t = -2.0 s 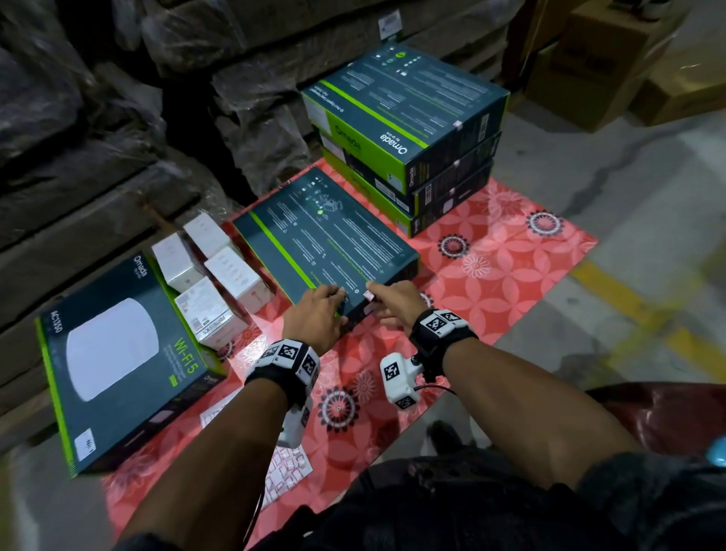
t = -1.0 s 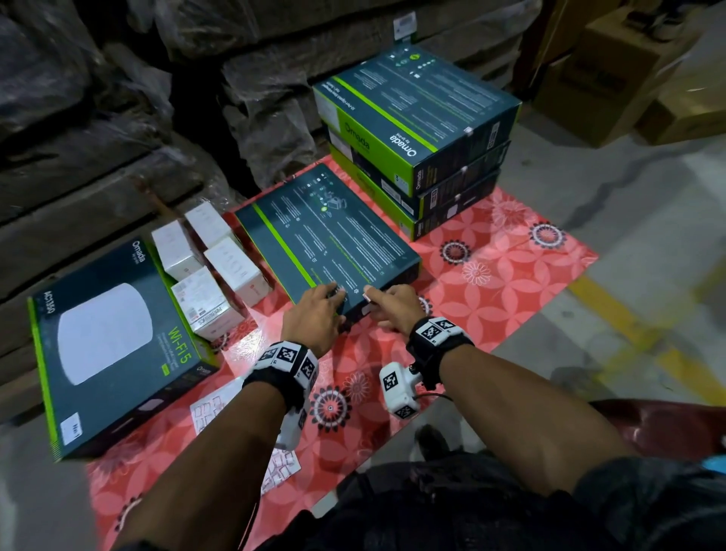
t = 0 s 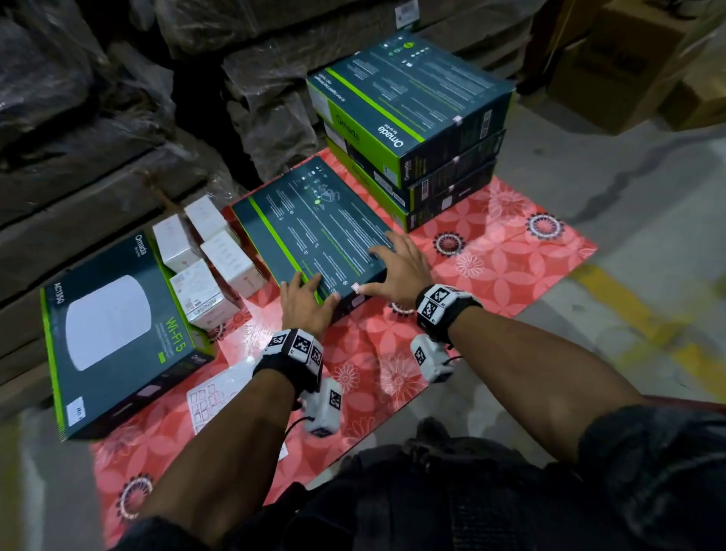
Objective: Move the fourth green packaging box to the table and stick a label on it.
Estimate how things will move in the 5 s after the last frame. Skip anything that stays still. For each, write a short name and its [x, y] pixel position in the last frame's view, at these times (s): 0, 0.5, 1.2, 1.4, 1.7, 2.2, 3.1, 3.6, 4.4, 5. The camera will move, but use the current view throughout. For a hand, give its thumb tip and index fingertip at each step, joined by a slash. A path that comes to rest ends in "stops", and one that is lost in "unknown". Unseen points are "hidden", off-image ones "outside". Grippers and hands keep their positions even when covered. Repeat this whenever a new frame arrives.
left hand: [337, 293]/[316, 275] [336, 294]/[316, 278] [336, 294]/[316, 276] [336, 293]/[317, 277] [336, 293]/[317, 276] [337, 295]/[312, 276] [331, 291]/[290, 294] stops

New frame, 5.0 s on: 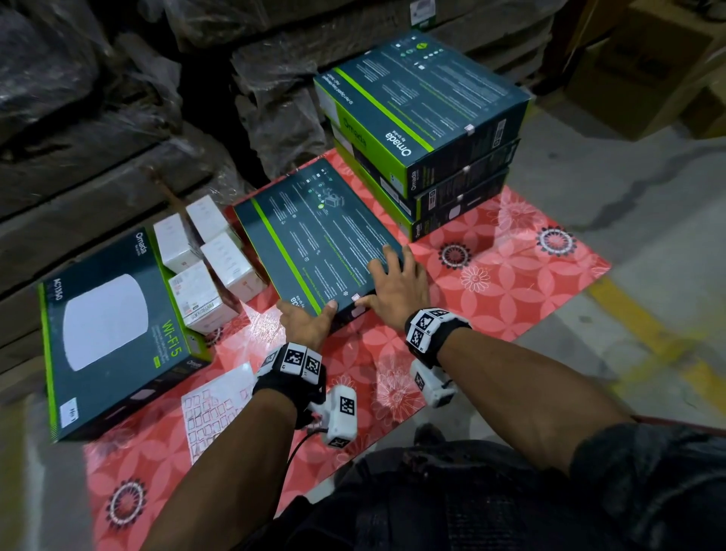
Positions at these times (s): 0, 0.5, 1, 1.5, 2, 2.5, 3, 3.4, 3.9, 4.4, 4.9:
dark green Omada packaging box: [318, 235] [318, 237] [318, 235] [318, 236] [317, 236] [318, 235] [318, 237] [331, 262] [335, 278] [333, 278] [347, 266]
left hand: [333, 301]/[288, 302] [332, 302]/[284, 302] [331, 301]/[283, 303] [332, 301]/[285, 303] [332, 301]/[283, 303] [332, 301]/[285, 303] [332, 301]/[285, 303] [335, 331]/[288, 329] [320, 307]/[281, 295] [316, 248]/[291, 240] [327, 214]/[293, 200]
right hand: [355, 298]/[373, 267] [358, 298]/[372, 268] [354, 300]/[372, 267] [356, 300]/[373, 268] [358, 298]/[372, 270] [352, 288]/[374, 257] [369, 273]/[404, 234] [384, 300]/[420, 270] [396, 321]/[438, 313] [363, 316]/[410, 339] [380, 294]/[436, 309]

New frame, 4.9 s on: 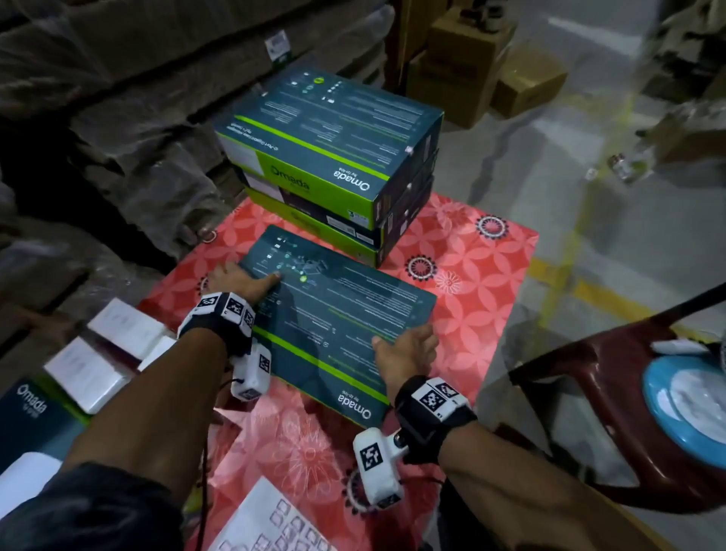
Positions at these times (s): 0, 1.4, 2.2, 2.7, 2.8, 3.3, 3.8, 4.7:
dark green Omada packaging box: [327, 318] [332, 325] [330, 392] [325, 385] [319, 383] [328, 367] [328, 365] [328, 357]
white sheet of red-bordered labels: [270, 525] [270, 525] [270, 525] [270, 525] [270, 525] [270, 525] outside outside
left hand: [282, 272]/[230, 268] [232, 368]/[156, 392] [291, 459]/[246, 533] [319, 457]/[292, 525] [323, 455]/[300, 516] [253, 495]/[226, 523] [318, 509]/[278, 511] [246, 481]/[217, 477]
right hand: [377, 334]/[433, 326] [411, 294]/[452, 264] [340, 319]/[360, 280] [299, 325]/[307, 295] [289, 324]/[294, 291] [328, 435]/[307, 384] [366, 514]/[300, 447] [333, 374]/[330, 315]

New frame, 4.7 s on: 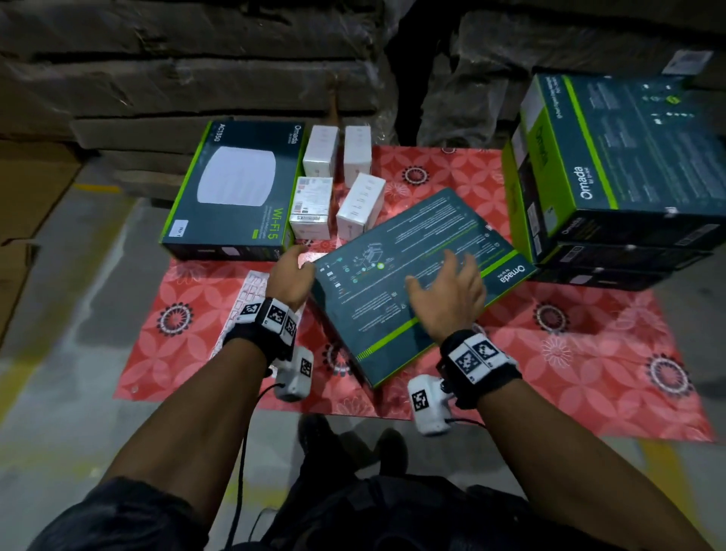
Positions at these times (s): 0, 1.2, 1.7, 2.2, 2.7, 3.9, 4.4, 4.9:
dark green Omada packaging box: [416, 278] [412, 248] [420, 245] [424, 234] stops
white sheet of red-bordered labels: [247, 304] [247, 304] [247, 304] [247, 304] [241, 319] [254, 323] [258, 322] [242, 320]
small white sticker label: hidden hidden hidden hidden hidden hidden [301, 286] [322, 264]
left hand: [312, 263]/[306, 248] [359, 266]/[332, 267] [391, 328]/[367, 266] [406, 311]/[372, 260] [290, 312]/[291, 287] [283, 300]/[288, 293] [275, 301]/[281, 286] [268, 288]/[267, 276]
right hand: [407, 276]/[449, 250] [435, 244]/[480, 226] [416, 316]/[448, 262] [440, 323]/[442, 263] [361, 293]/[349, 277] [302, 302]/[304, 304] [304, 285]/[299, 290] [314, 264]/[310, 268]

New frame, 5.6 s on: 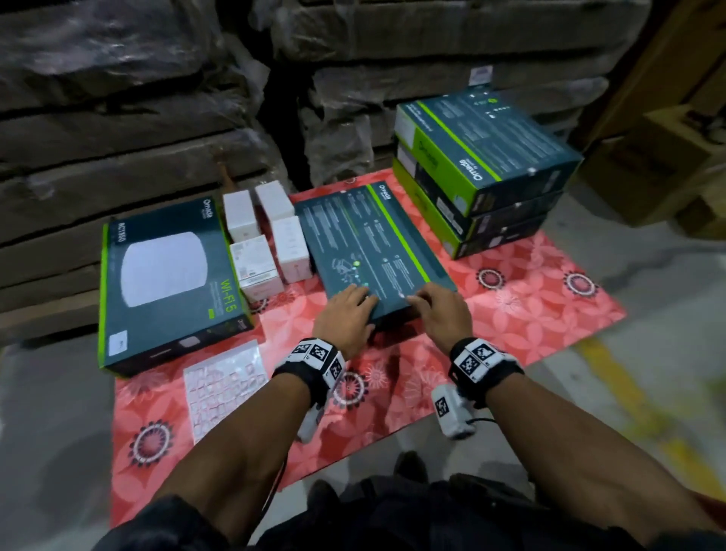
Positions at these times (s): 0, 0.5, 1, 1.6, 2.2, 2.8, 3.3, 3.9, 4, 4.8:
left hand: [372, 327]/[375, 299] [374, 328]/[386, 306] [378, 335]/[390, 302] [381, 335]/[395, 298] [381, 334]/[396, 299] [371, 319]/[374, 298] [372, 322]/[372, 300] [375, 307]/[352, 280] stops
right hand: [408, 295]/[415, 304] [411, 313]/[422, 311] [406, 315]/[420, 313] [410, 324]/[418, 317] [419, 308]/[423, 305] [401, 328]/[403, 310] [405, 322]/[399, 309] [395, 305]/[426, 261] [397, 306]/[425, 261] [392, 304]/[419, 263]

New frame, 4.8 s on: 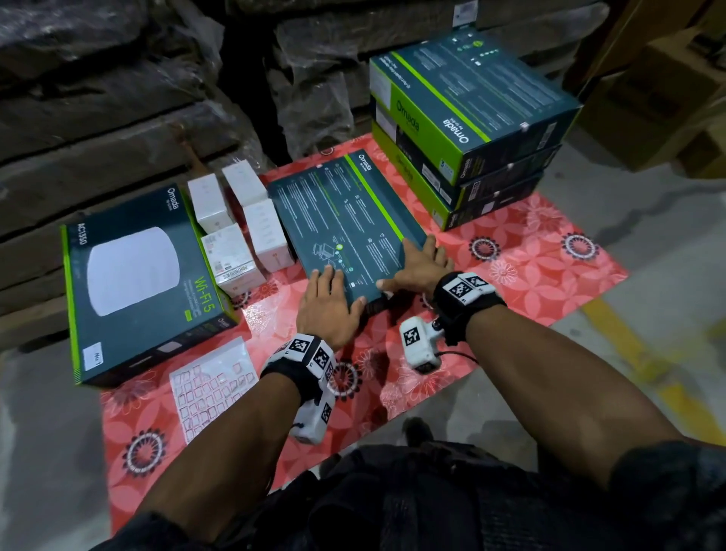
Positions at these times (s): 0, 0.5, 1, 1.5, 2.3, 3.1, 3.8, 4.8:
left hand: [362, 294]/[336, 266] [371, 296]/[355, 262] [375, 301]/[376, 273] [373, 302]/[377, 275] [375, 300]/[375, 274] [368, 294]/[353, 256] [368, 294]/[349, 254] [368, 281]/[308, 271]
right hand: [379, 288]/[406, 240] [385, 277]/[407, 241] [387, 299]/[408, 243] [382, 298]/[409, 242] [388, 304]/[410, 242] [382, 298]/[409, 241] [383, 297]/[408, 243] [391, 298]/[409, 244]

